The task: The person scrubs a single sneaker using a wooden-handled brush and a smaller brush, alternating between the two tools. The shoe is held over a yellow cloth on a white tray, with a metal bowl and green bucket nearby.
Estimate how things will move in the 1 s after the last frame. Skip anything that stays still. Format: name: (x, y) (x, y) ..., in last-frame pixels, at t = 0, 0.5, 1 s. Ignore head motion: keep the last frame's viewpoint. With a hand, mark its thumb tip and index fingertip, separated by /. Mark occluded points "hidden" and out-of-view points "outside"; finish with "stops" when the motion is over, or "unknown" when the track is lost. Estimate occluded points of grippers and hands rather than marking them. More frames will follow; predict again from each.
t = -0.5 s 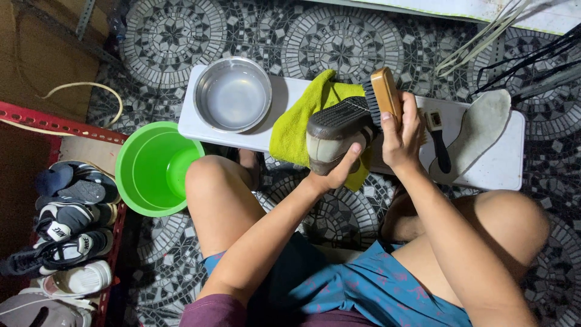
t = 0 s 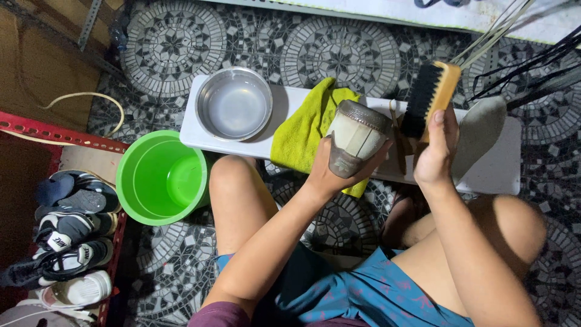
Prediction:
brown and cream sneaker: (356, 138) (356, 126) (353, 127)
wooden brush with black bristles: (431, 100) (406, 128) (396, 122)
left hand: (388, 143)/(362, 153) (341, 151)/(374, 132) (350, 162)/(369, 125)
right hand: (439, 116)/(435, 94) (387, 140)/(426, 101) (395, 137)/(410, 100)

